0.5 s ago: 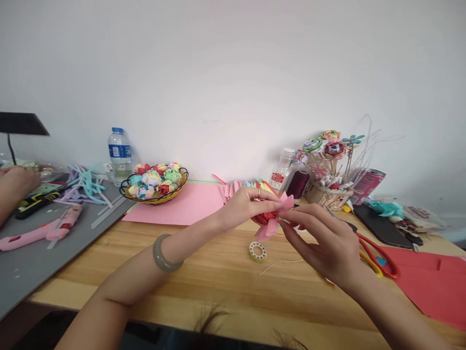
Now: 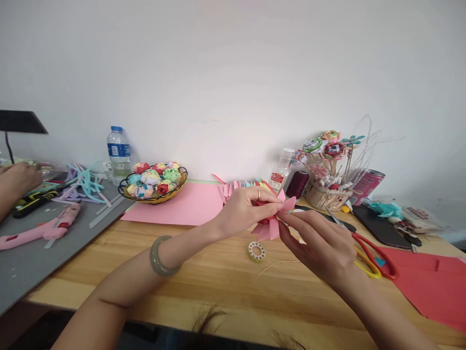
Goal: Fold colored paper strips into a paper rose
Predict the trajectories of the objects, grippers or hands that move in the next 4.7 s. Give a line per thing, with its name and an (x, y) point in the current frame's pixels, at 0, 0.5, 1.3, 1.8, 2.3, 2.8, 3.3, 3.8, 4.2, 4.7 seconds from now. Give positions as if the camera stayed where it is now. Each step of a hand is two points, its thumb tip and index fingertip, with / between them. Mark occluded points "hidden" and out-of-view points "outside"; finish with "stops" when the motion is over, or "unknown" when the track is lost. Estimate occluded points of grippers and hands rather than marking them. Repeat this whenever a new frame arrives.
pink and red paper rose: (272, 216) (273, 218) (270, 219) (262, 211) (278, 213) (271, 221) (265, 223) (265, 226) (269, 221) (271, 222)
left hand: (283, 206)/(284, 214) (285, 208)/(285, 217) (283, 207)/(281, 217) (272, 198)/(271, 209) (279, 217)/(283, 186) (269, 212)/(278, 208) (267, 216)/(268, 216) (268, 219)/(263, 220) (267, 221)/(266, 227) (264, 223)/(267, 232)
right hand: (283, 224)/(279, 218) (288, 220)/(284, 220) (284, 224)/(279, 220) (285, 220)/(271, 215) (282, 208)/(279, 207) (274, 215)/(270, 222) (270, 219)/(266, 217) (270, 223)/(269, 222) (275, 226)/(274, 222) (277, 229)/(277, 228)

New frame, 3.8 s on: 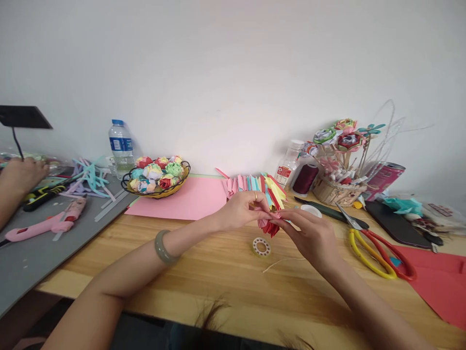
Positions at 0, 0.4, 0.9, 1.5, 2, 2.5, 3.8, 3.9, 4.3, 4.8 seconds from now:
pink and red paper rose: (271, 223) (276, 218) (278, 219) (273, 241) (277, 240) (279, 235) (279, 240) (277, 241) (277, 245) (278, 247)
left hand: (275, 216)/(269, 216) (273, 218)/(273, 224) (270, 220)/(273, 230) (274, 230)/(272, 225) (274, 229)/(274, 226) (284, 226)/(274, 218) (278, 230)/(274, 226) (277, 231)/(274, 226) (276, 234)/(275, 227) (276, 235)/(275, 229)
right hand: (277, 219)/(276, 219) (281, 222)/(280, 219) (284, 226)/(284, 225) (275, 231)/(279, 232) (274, 228)/(277, 227) (281, 226)/(280, 225) (278, 229)/(276, 227) (278, 232)/(276, 230) (277, 234)/(276, 237) (278, 236)/(277, 236)

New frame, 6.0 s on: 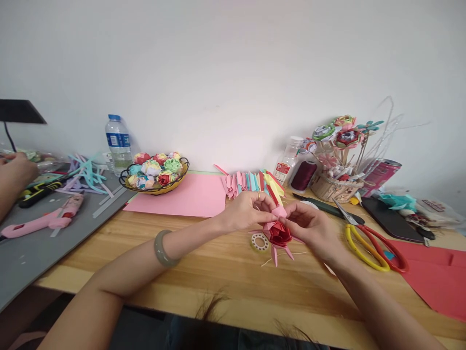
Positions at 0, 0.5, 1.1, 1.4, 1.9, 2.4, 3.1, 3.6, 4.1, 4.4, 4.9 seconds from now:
pink and red paper rose: (279, 231) (276, 235) (276, 219) (274, 206) (276, 207) (280, 208) (281, 204) (275, 205) (277, 204) (277, 204) (283, 208)
left hand: (279, 219)/(276, 215) (272, 222)/(273, 221) (276, 216)/(275, 212) (274, 205)/(275, 204) (274, 202)/(271, 204) (274, 210)/(276, 210) (276, 223)/(271, 227) (282, 230)/(275, 225) (281, 218)/(274, 194) (278, 208)/(273, 206) (281, 214)/(276, 209)
right hand: (278, 219)/(282, 222) (280, 222)/(280, 225) (291, 218)/(285, 222) (287, 209)/(289, 204) (287, 207)/(289, 209) (290, 214)/(291, 210) (286, 223)/(280, 221) (284, 221)/(284, 220) (283, 216)/(283, 205) (281, 215)/(286, 201) (288, 218)/(288, 211)

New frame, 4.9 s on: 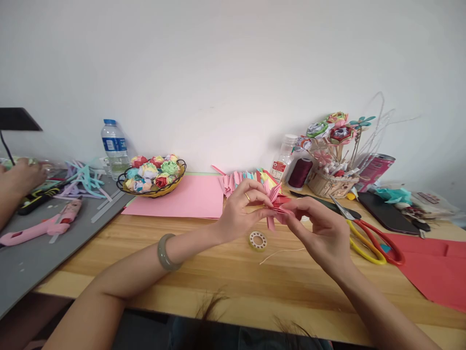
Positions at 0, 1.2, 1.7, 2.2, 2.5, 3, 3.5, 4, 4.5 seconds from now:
left hand: (276, 212)/(271, 206) (269, 210)/(273, 211) (269, 211)/(275, 216) (271, 217)/(270, 218) (268, 217)/(267, 221) (270, 220)/(266, 225) (267, 223)/(265, 227) (267, 227)/(270, 228) (264, 228)/(266, 229)
right hand: (283, 215)/(282, 208) (280, 215)/(282, 210) (282, 216)/(281, 217) (281, 218)/(277, 218) (282, 219)/(275, 217) (282, 222)/(276, 220) (281, 226)/(270, 220) (284, 222)/(277, 222) (287, 225)/(275, 219)

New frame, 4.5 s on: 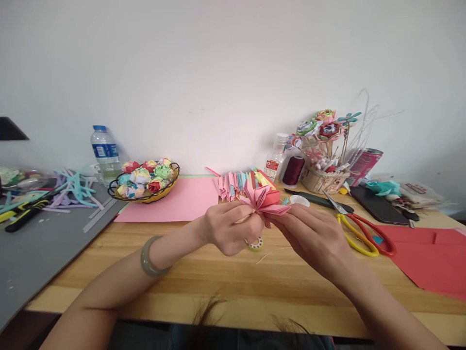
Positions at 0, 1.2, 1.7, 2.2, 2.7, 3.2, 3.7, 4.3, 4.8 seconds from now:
pink and red paper rose: (265, 204) (267, 200) (265, 206) (263, 209) (266, 206) (265, 210) (259, 218) (261, 208) (263, 216)
left hand: (255, 227)/(258, 228) (257, 208)/(263, 209) (260, 201)/(267, 192) (263, 201)/(264, 199) (264, 206)/(268, 206) (261, 204)/(261, 201) (260, 216)/(263, 211) (261, 208)/(263, 201) (262, 203)/(259, 199)
right hand: (278, 223)/(267, 217) (273, 217)/(270, 203) (273, 203)/(269, 212) (273, 203)/(273, 214) (275, 201)/(273, 212) (270, 203)/(269, 209) (264, 204)/(264, 212) (274, 206)/(275, 197) (273, 205)/(275, 200)

